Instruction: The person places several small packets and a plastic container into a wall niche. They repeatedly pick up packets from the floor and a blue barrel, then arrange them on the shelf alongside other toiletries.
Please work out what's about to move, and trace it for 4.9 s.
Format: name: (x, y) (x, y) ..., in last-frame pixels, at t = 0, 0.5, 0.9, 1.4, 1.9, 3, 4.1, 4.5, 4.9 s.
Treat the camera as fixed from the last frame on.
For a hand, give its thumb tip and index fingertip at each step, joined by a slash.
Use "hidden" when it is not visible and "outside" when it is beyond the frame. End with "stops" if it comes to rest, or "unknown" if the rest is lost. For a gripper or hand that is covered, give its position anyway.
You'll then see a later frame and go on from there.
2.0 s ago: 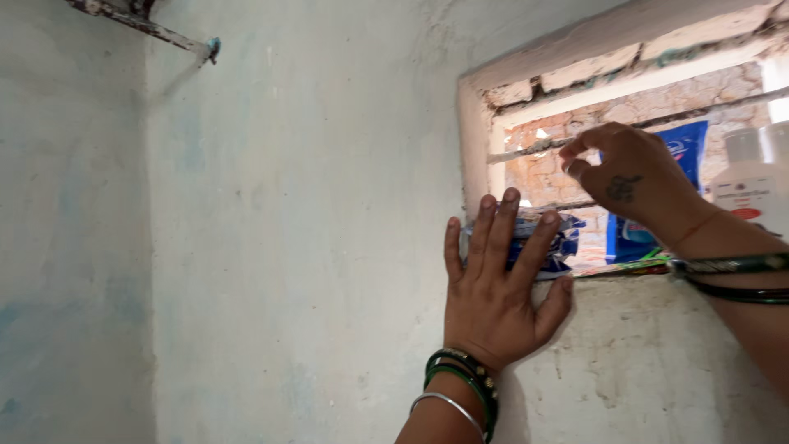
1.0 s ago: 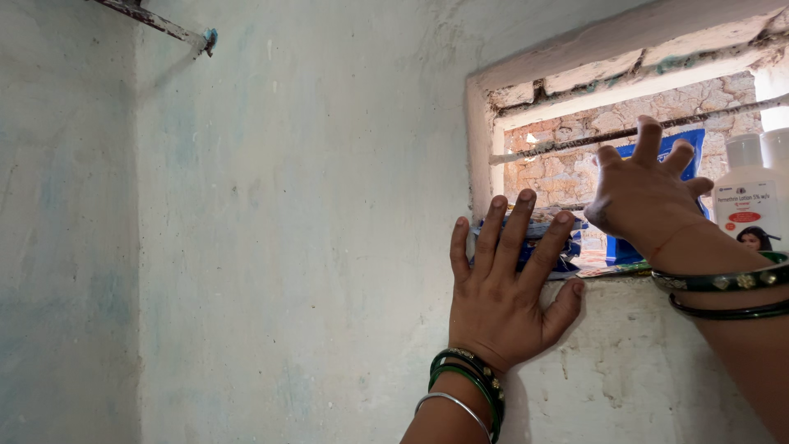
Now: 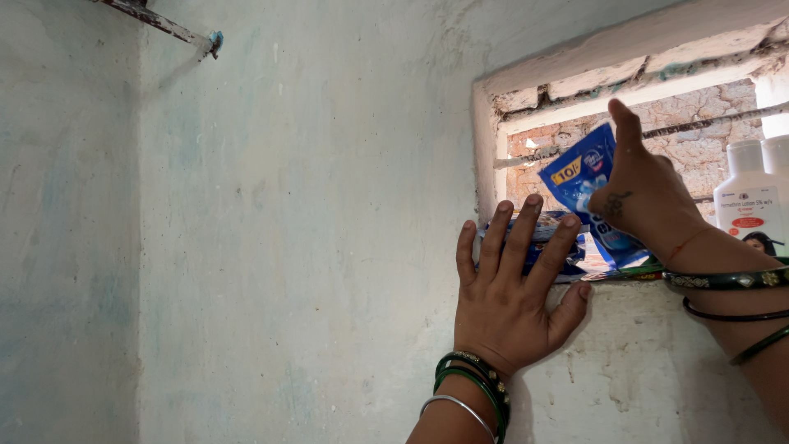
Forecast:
blue Surf Excel detergent packet: (598, 195) (575, 143) (514, 194) (516, 205) stops
bunch of green shampoo sachets: (634, 271) (634, 271) (634, 271) (634, 271) (634, 271) hidden hidden hidden (741, 263)
left hand: (582, 283)/(574, 218) (572, 277)/(564, 215) (568, 274)/(562, 212) (566, 276)/(556, 213) (570, 283)/(563, 221) outside/(757, 174) (702, 185)/(644, 242) (729, 204)/(667, 253) (774, 232)/(673, 268)
right hand: (597, 207)/(622, 105) (575, 121)/(591, 92) (509, 189)/(504, 191) (496, 160)/(473, 148) (508, 167)/(498, 153) (624, 272)/(616, 270) (705, 277)/(716, 302) (682, 284)/(674, 260) (720, 320)/(706, 266)

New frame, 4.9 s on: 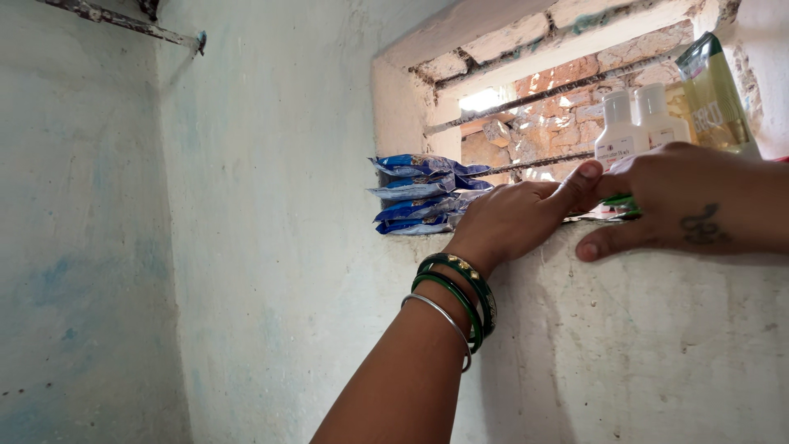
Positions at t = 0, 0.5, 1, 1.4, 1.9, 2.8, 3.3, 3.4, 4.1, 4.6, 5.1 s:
bunch of green shampoo sachets: (619, 206) (650, 180) (569, 206) (559, 179) (395, 345) outside outside outside outside stops
left hand: (593, 177)/(566, 215) (605, 252)/(585, 224) (566, 200)/(552, 194) (525, 141)/(543, 168) (256, 351)/(291, 329) outside outside outside outside outside outside
right hand: (588, 258)/(608, 211) (590, 150)/(594, 160) (565, 256)/(570, 206) (543, 175)/(542, 155) (337, 347)/(351, 311) outside outside outside outside outside outside

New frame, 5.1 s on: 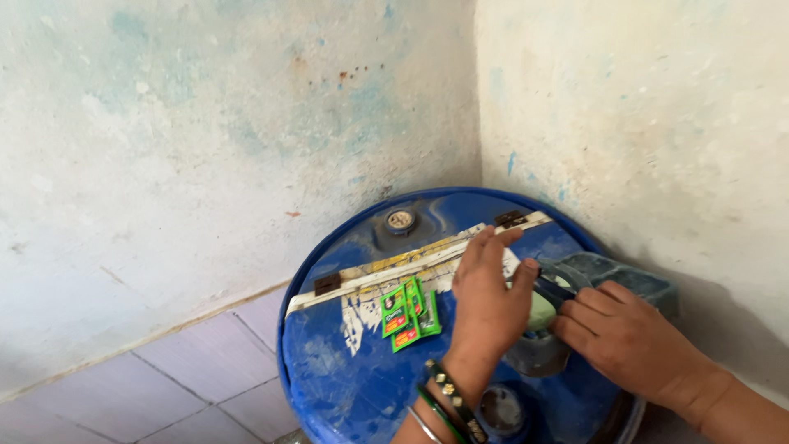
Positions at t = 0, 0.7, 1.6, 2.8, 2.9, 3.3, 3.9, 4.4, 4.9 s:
grey plastic soap caddy with green soap: (586, 306) outside hidden hidden hidden hidden hidden hidden hidden

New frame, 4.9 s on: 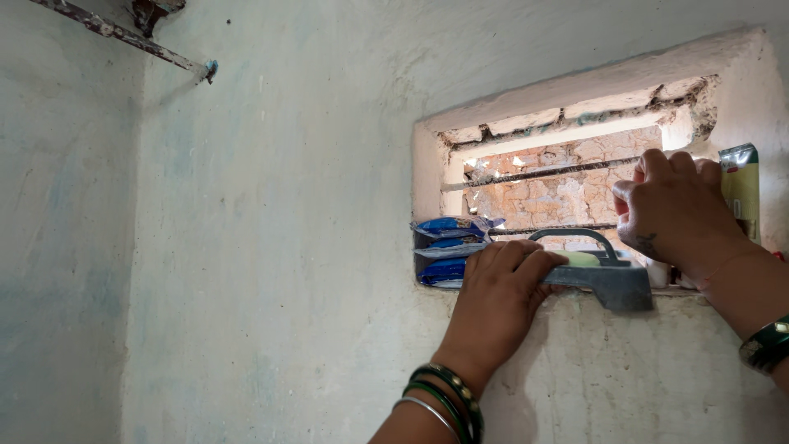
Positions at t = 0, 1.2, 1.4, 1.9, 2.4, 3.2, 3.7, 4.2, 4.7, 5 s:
grey plastic soap caddy with green soap: (577, 275) (587, 271) (592, 272) (590, 272) (579, 284) (618, 290) stops
gold and green face wash tube: (742, 200) (744, 183) (751, 186) (765, 232) (778, 228) outside (779, 233) (765, 226) (744, 206) (743, 226)
white lotion bottle: (658, 271) (667, 272) (665, 269) (663, 275) (662, 277) hidden hidden hidden (672, 282) (676, 291)
left hand: (557, 288)/(560, 260) (567, 296)/(524, 243) (601, 291)/(581, 254) (572, 278)/(568, 257) (613, 279)/(596, 233) (748, 284)/(676, 233) (744, 264)/(700, 246) (734, 232)/(699, 227) (703, 221)/(690, 228) (696, 259)/(674, 254)
right hand: (626, 221)/(626, 214) (629, 223)/(619, 183) (633, 217)/(624, 195) (620, 222)/(622, 205) (630, 200)/(612, 188) (660, 122)/(663, 81) (622, 110)/(624, 73) (722, 121)/(759, 65) (736, 209)/outside (712, 247)/(746, 163)

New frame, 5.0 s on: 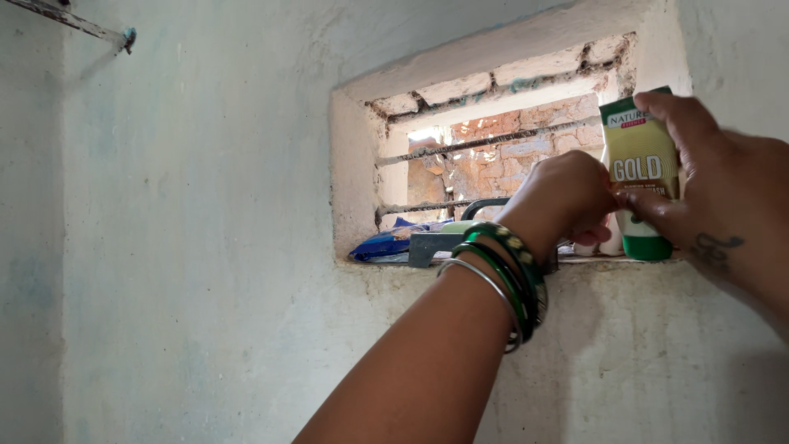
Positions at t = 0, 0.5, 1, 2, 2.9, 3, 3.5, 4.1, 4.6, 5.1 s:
blue detergent packet: (383, 245) (383, 245) (383, 245) (383, 245) (383, 245) (378, 251) (380, 242) (371, 238) (380, 211) (369, 253)
grey plastic soap caddy with green soap: (478, 247) (478, 247) (478, 247) (441, 262) (234, 272) stops
gold and green face wash tube: (641, 173) (629, 185) (631, 180) hidden hidden hidden hidden hidden hidden hidden
white lotion bottle: (586, 244) (593, 224) (593, 224) hidden hidden hidden hidden hidden hidden hidden
left hand: (619, 213)/(601, 208) (578, 205)/(561, 166) (534, 170)/(541, 130) (358, 277)/(366, 248) (344, 287)/(347, 272) (348, 290)/(352, 271) (356, 293)/(358, 268) (355, 290)/(348, 261) stops
right hand: (624, 198)/(658, 106) (622, 239)/(646, 134) (589, 216)/(605, 134) (455, 276)/(456, 232) (354, 227)/(397, 233) (359, 239)/(401, 243) (365, 223)/(393, 247) (367, 236)/(384, 222) (387, 210)/(397, 199) (348, 248)/(379, 244)

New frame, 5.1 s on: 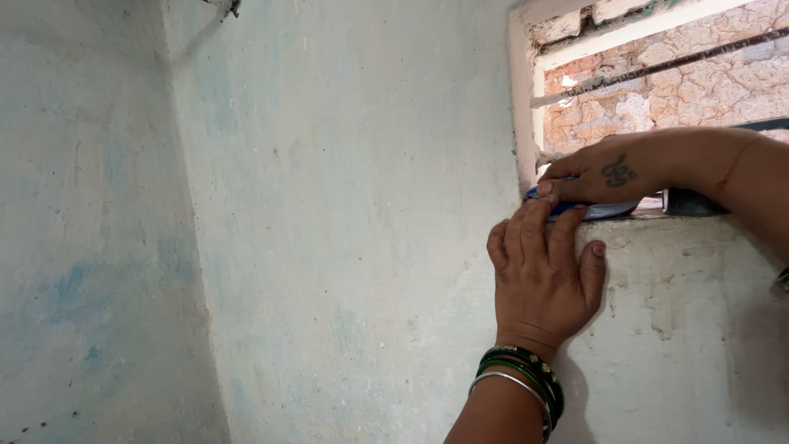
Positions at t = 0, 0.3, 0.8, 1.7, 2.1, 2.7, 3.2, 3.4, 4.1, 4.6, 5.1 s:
grey plastic soap caddy with green soap: (709, 201) (709, 201) (709, 201) (709, 201) (709, 201) outside outside outside hidden hidden hidden
left hand: (595, 241)/(575, 207) (596, 248)/(573, 203) (598, 247)/(552, 195) (592, 244)/(564, 203) (592, 245)/(572, 204) (603, 247)/(586, 208) (599, 248)/(574, 209) (593, 251)/(573, 214) (649, 263)/(621, 217) outside outside
right hand: (541, 195)/(559, 191) (554, 175)/(565, 176) (584, 236)/(570, 183) (592, 215)/(592, 192) (649, 199)/(667, 151) (661, 213)/(708, 170) (665, 210)/(677, 171) (670, 228)/(675, 194) (681, 226)/(699, 194) outside outside

